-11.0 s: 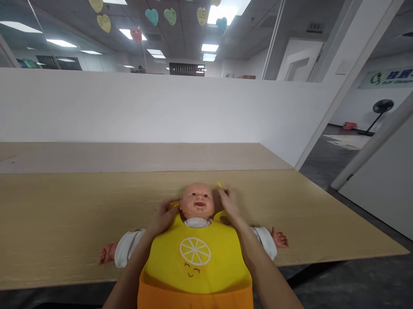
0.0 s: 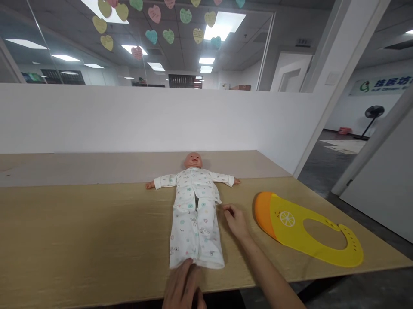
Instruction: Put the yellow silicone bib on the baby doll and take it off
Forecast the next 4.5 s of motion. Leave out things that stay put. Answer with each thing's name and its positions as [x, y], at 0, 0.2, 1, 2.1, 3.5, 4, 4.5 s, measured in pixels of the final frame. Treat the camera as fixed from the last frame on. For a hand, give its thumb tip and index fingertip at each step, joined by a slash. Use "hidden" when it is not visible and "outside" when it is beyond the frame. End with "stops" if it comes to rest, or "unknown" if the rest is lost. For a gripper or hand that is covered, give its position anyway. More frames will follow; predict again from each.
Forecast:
right hand: [226, 210]/[221, 211] [225, 211]/[221, 212] [225, 213]/[220, 214] [219, 255]/[214, 227] [354, 254]/[367, 249] unknown

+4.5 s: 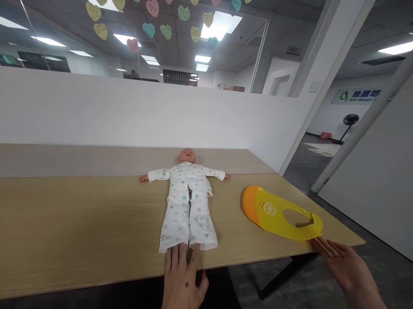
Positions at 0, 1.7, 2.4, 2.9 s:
yellow silicone bib with orange pocket: [277, 213] [235, 250] [187, 167] [189, 176]
left hand: [194, 268]/[199, 243] [181, 232]/[190, 227] [178, 150]/[178, 153] [180, 158]/[180, 160]
right hand: [330, 247]/[332, 241] [252, 182]/[234, 177] [199, 144]/[198, 142] [198, 156]/[197, 153]

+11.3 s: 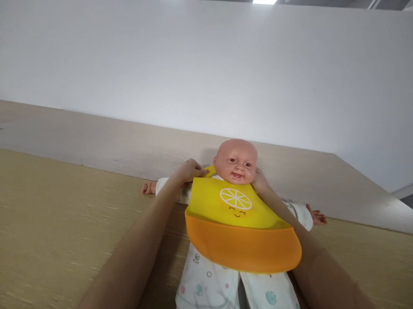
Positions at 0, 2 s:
left hand: [212, 176]/[199, 178] [212, 164]/[210, 163]

